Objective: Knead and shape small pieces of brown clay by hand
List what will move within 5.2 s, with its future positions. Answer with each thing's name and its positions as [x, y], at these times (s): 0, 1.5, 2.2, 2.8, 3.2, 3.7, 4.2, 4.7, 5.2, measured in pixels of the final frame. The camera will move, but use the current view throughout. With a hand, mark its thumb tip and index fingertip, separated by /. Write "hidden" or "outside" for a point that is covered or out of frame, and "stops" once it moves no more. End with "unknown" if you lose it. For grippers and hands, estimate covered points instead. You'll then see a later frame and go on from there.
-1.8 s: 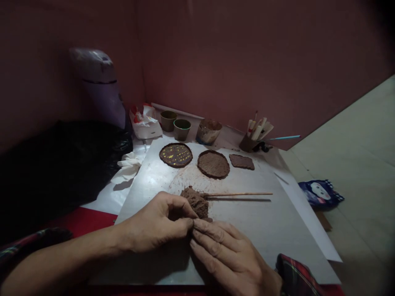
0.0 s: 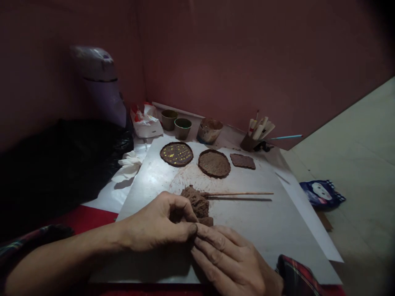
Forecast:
flattened piece of brown clay: [204, 223] [203, 225] [191, 227] [190, 233] [191, 238] [191, 238] [192, 248] [199, 245] [201, 243]
left hand: [199, 230]/[194, 231] [195, 231]/[191, 229] [201, 224]/[200, 221] [202, 214]/[195, 227] [201, 228]/[204, 225] [200, 222]/[203, 220] [201, 242]/[207, 233] [197, 251]/[205, 249] [196, 254]/[200, 251]
right hand: [209, 263]/[189, 250] [203, 264]/[191, 259] [205, 260]/[189, 247] [213, 268]/[192, 243] [209, 259]/[192, 242] [195, 294]/[187, 267] [191, 295]/[189, 270] [199, 288]/[193, 274] [199, 289]/[182, 270]

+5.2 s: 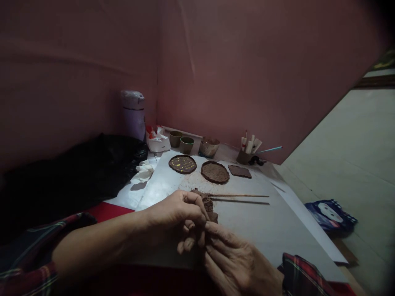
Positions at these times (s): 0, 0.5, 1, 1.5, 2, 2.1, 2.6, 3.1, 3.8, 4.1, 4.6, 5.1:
flattened piece of brown clay: [209, 220] [205, 226] [200, 223] [197, 213] [198, 214] [201, 217] [208, 221] [213, 222] [212, 228] [211, 223] [209, 224] [207, 225]
left hand: [205, 224]/[208, 221] [210, 218]/[208, 213] [205, 215]/[210, 211] [206, 196]/[202, 204] [209, 198]/[202, 206] [211, 197]/[201, 210] [203, 211]/[206, 215] [214, 215]/[204, 232] [218, 215]/[206, 236] [218, 211]/[208, 231] [217, 211]/[204, 228] [216, 212]/[203, 229]
right hand: [209, 259]/[193, 252] [208, 250]/[197, 252] [204, 249]/[194, 244] [208, 246]/[194, 233] [216, 240]/[197, 220] [219, 238]/[201, 218] [221, 227]/[210, 214] [219, 227]/[215, 219] [219, 211]/[217, 229] [219, 213]/[211, 218] [214, 213]/[210, 220] [211, 215]/[210, 222]

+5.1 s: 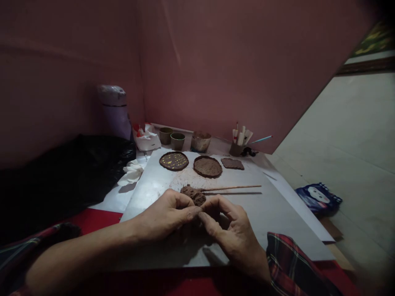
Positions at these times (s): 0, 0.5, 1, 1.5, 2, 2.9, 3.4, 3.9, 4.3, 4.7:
left hand: [207, 208]/[194, 226] [205, 207]/[196, 226] [208, 210]/[196, 229] [207, 217]/[194, 231] [207, 219]/[195, 230] [208, 212]/[196, 231] [205, 211]/[197, 228] [199, 203]/[199, 205] [193, 194]/[197, 201] [193, 198]/[198, 203]
right hand: [202, 212]/[202, 218] [202, 212]/[200, 219] [202, 211]/[205, 223] [200, 211]/[205, 223] [199, 215]/[204, 224] [200, 212]/[204, 221] [198, 214]/[202, 220] [215, 202]/[212, 213] [212, 203]/[210, 211] [203, 220]/[208, 220]

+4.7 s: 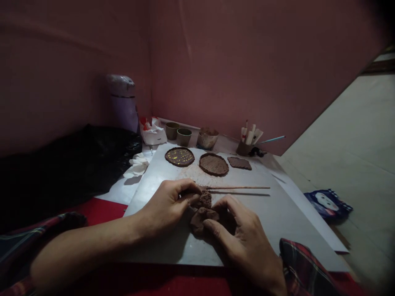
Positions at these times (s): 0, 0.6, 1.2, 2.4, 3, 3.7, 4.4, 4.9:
flattened piece of brown clay: [203, 222] [204, 220] [204, 204] [190, 215] [199, 230] [203, 209] [201, 205] [198, 206]
left hand: [200, 195]/[205, 200] [204, 215]/[206, 215] [200, 199]/[204, 203] [191, 203]/[193, 212] [201, 215]/[202, 220] [203, 199]/[207, 203] [199, 196]/[204, 195] [198, 195]/[202, 197]
right hand: [209, 218]/[215, 218] [211, 216]/[210, 216] [228, 208]/[225, 192] [221, 210]/[215, 208] [223, 210]/[217, 211] [228, 207]/[222, 208] [199, 246]/[199, 226] [216, 222]/[219, 229]

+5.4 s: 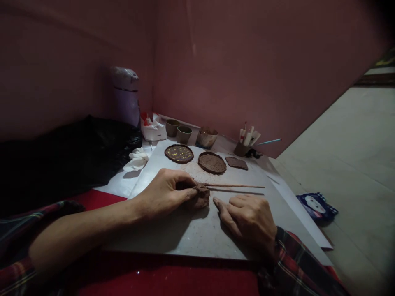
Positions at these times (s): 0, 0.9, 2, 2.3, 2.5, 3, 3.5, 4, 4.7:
flattened piece of brown clay: [198, 204] [199, 211] [212, 212] [209, 210] [209, 209] [210, 205] [209, 209] [206, 213] [203, 200]
right hand: [220, 205]/[227, 219] [221, 215]/[208, 199] [215, 218]/[211, 203] [212, 222]/[210, 204] [210, 224]/[210, 200] [217, 216]/[212, 194] [213, 224]/[210, 197] [214, 225]/[206, 215] [215, 204]/[209, 199]

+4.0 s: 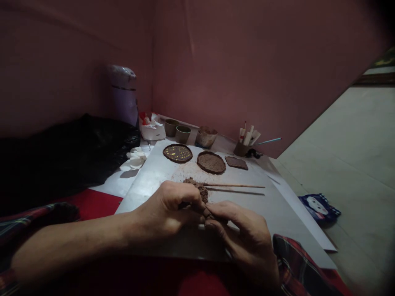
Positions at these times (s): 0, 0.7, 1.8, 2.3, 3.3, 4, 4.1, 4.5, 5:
flattened piece of brown clay: [203, 213] [201, 200] [207, 206] [201, 193] [208, 205] [212, 206] [211, 207] [214, 200] [211, 202]
left hand: [204, 217]/[204, 220] [197, 211]/[209, 197] [199, 209]/[204, 210] [214, 202]/[206, 192] [218, 211]/[219, 198] [210, 209]/[220, 202] [209, 208]/[216, 205] [212, 208]/[223, 193] [217, 213]/[221, 197]
right hand: [211, 226]/[203, 214] [213, 203]/[206, 198] [209, 213]/[209, 207] [230, 187]/[228, 187] [207, 226]/[208, 191] [212, 217]/[209, 198] [212, 217]/[209, 201] [218, 204]/[213, 190] [219, 206]/[213, 193]

